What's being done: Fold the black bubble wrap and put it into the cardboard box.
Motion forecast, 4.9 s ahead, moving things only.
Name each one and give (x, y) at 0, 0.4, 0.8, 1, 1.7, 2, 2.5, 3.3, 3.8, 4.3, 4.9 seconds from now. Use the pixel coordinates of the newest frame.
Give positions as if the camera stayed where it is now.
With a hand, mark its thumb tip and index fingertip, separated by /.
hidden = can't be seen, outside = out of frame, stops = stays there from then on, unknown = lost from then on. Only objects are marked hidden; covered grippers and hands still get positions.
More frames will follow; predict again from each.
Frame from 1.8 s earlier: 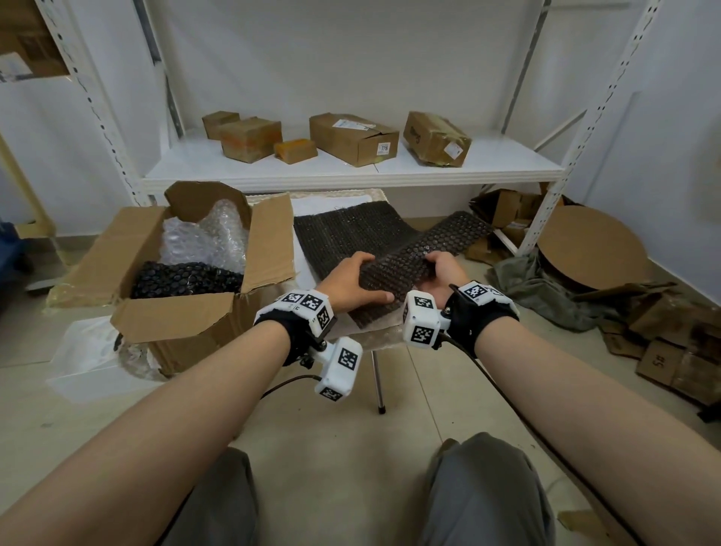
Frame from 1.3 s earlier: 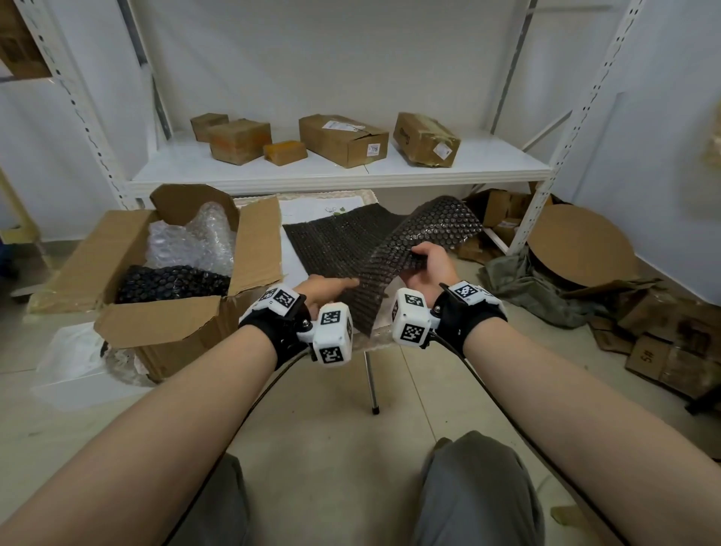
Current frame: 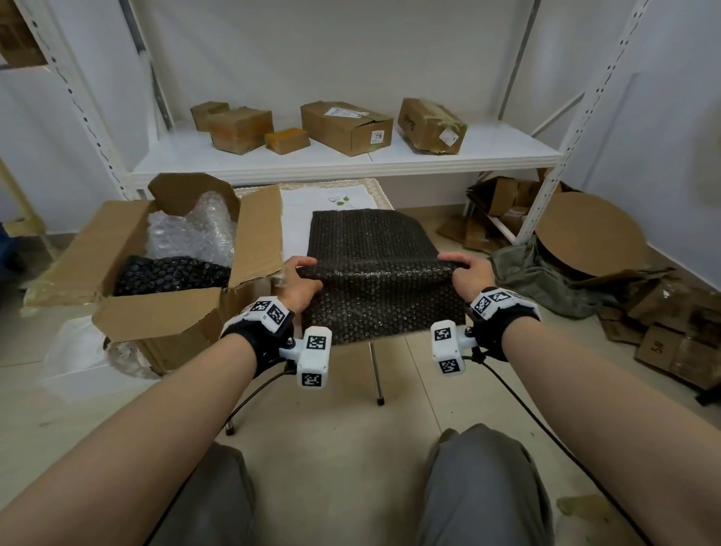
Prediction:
black bubble wrap sheet: (377, 274) (383, 270) (382, 225) (395, 206) (424, 199) (407, 232) (404, 227) (417, 209) (414, 224) (420, 250) (409, 263)
left hand: (314, 284)/(312, 264) (339, 272)/(333, 263) (372, 254)/(338, 228) (350, 247)/(291, 229) (341, 236)/(319, 234) (333, 217)/(325, 222) (346, 206)/(321, 189) (426, 192)/(420, 189) (397, 238)/(340, 177) (353, 201)/(384, 229) (373, 237)/(364, 242)
right hand: (459, 278)/(434, 259) (452, 278)/(449, 256) (424, 232)/(415, 221) (444, 204)/(434, 197) (491, 214)/(497, 202) (490, 232)/(502, 236) (469, 212)/(482, 217) (429, 198)/(430, 207) (470, 173)/(414, 191) (438, 238)/(425, 238) (465, 209)/(434, 222)

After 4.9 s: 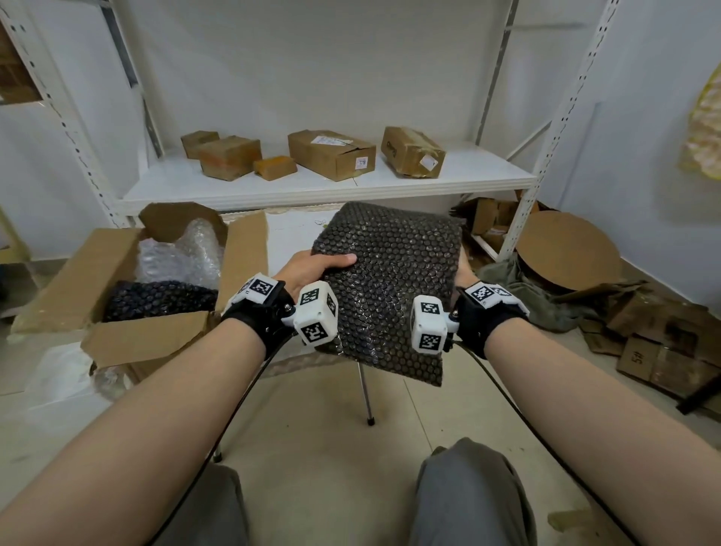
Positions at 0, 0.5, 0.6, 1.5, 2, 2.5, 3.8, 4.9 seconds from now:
black bubble wrap sheet: (389, 284) (363, 274) (356, 261) (372, 261) (367, 255) (379, 236) (214, 235) (295, 187)
left hand: (355, 260)/(347, 264) (341, 242)/(335, 234) (348, 246)/(342, 228) (371, 250)/(375, 248) (369, 241)/(366, 242) (371, 236)/(369, 248) (193, 220)/(190, 175) (262, 227)/(264, 239)
right hand: (439, 233)/(411, 245) (414, 245)/(410, 248) (399, 238)/(393, 247) (383, 229)/(370, 244) (377, 244)/(370, 255) (394, 232)/(394, 234) (224, 205)/(231, 154) (317, 176)/(338, 161)

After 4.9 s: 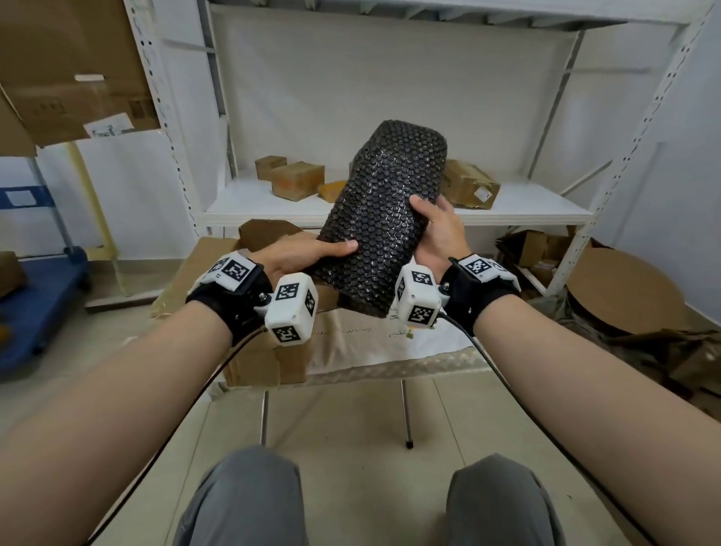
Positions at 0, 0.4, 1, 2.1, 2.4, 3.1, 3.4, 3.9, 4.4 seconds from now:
black bubble wrap sheet: (383, 214) (386, 224) (392, 235) (381, 268) (382, 269) (293, 242) (269, 264) (271, 273) (264, 276)
left hand: (355, 246)/(352, 257) (371, 250)/(360, 254) (386, 269)/(382, 254) (392, 238)/(386, 185) (388, 243)/(381, 212) (278, 198)/(282, 193) (256, 233)/(247, 228) (261, 252)/(244, 240) (249, 270)/(252, 222)
right hand: (404, 206)/(418, 193) (394, 234)/(399, 221) (408, 231)/(408, 214) (397, 246)/(379, 224) (387, 244)/(393, 215) (313, 203)/(314, 217) (289, 235)/(297, 247) (279, 250)/(284, 246) (280, 283)/(293, 257)

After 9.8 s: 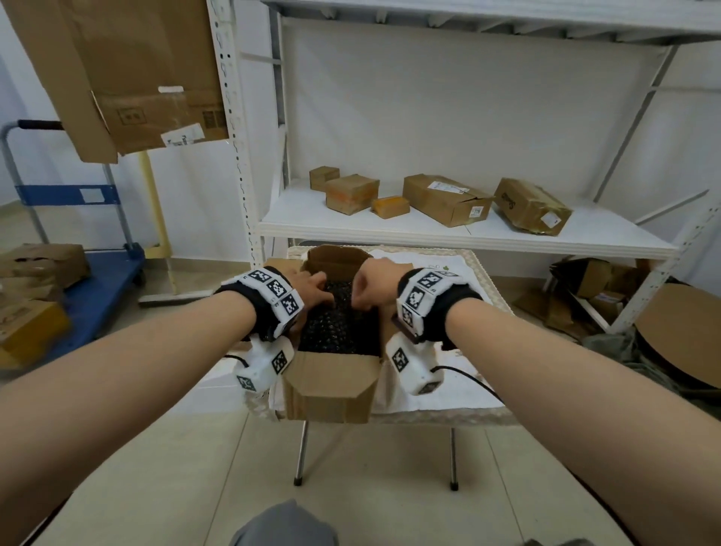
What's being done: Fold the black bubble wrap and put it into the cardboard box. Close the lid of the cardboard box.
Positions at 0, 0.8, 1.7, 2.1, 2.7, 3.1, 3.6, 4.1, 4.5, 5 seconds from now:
black bubble wrap sheet: (337, 321) (343, 314) (475, 326) (509, 323) stops
cardboard box with flaps: (333, 355) (333, 348) (444, 353) stops
left hand: (292, 330)/(331, 300) (317, 333)/(310, 307) (440, 340)/(436, 323) (454, 402)/(460, 332) (464, 339)/(438, 324) (451, 346)/(435, 304) (471, 338)/(452, 282) (466, 348)/(435, 302) (455, 349)/(434, 300) (400, 273)/(378, 278)
right hand: (354, 306)/(358, 307) (374, 325)/(380, 328) (482, 335)/(487, 316) (484, 325)/(501, 313) (495, 323)/(508, 309) (460, 340)/(488, 300) (460, 345)/(480, 309) (512, 274)/(502, 259) (452, 327)/(447, 305) (454, 332)/(449, 309)

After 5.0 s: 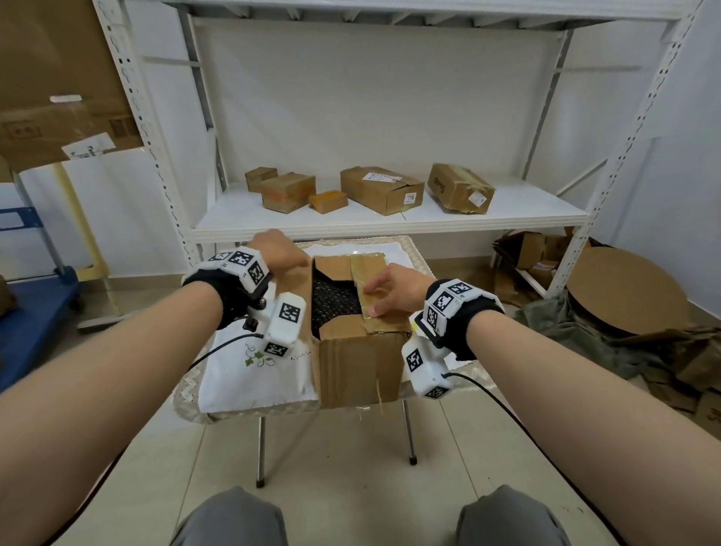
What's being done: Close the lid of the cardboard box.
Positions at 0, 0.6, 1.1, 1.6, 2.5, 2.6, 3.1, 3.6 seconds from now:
cardboard box with flaps: (358, 334) (356, 335) (356, 333) (343, 291) (329, 302) stops
left hand: (310, 263)/(289, 270) (333, 304)/(316, 267) (338, 298)/(332, 325) (324, 258)/(323, 283) (315, 282)/(303, 292) (314, 281)/(303, 294) (318, 281)/(291, 259) (314, 284)/(303, 261)
right hand: (367, 312)/(365, 291) (367, 314)/(368, 292) (364, 307)/(382, 312) (359, 263)/(368, 281) (327, 280)/(356, 287) (324, 282)/(354, 288) (332, 283)/(365, 256) (340, 282)/(355, 259)

